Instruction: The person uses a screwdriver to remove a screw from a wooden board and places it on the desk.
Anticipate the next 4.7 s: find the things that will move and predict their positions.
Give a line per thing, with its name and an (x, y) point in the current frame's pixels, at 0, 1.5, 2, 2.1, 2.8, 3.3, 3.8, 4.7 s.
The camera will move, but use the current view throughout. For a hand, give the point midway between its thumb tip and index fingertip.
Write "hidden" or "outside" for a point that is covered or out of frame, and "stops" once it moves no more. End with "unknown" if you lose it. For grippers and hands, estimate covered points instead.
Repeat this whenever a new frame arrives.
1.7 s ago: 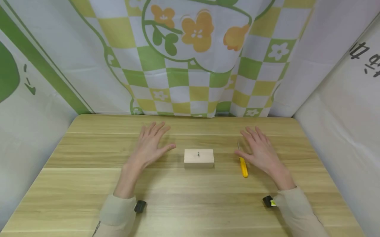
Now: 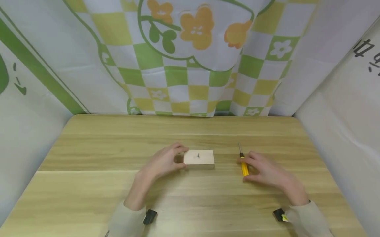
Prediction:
yellow-handled screwdriver: (243, 163) (242, 155) (238, 152) (237, 152) (216, 145) (205, 145) (201, 145) (199, 142)
right hand: (234, 169) (236, 155) (234, 150) (233, 148) (211, 141) (200, 141) (194, 141) (190, 133)

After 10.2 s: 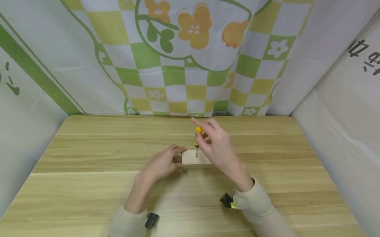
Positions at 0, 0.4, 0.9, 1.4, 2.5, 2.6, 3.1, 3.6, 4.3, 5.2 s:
right hand: (190, 127) (190, 131) (191, 135) (188, 132) (187, 134) (189, 133) (193, 131) (188, 133) (189, 132) (191, 131)

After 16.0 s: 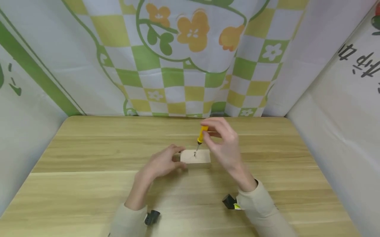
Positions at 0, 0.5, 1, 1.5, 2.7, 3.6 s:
yellow-handled screwdriver: (201, 138) (209, 136) (213, 135) (218, 137) (228, 148) (228, 159)
small metal screw: (195, 154) (195, 155) hidden hidden (175, 152) (173, 159)
left hand: (181, 155) (192, 152) (192, 153) (193, 152) (173, 152) (168, 158)
right hand: (198, 128) (208, 128) (213, 130) (218, 137) (225, 150) (222, 167)

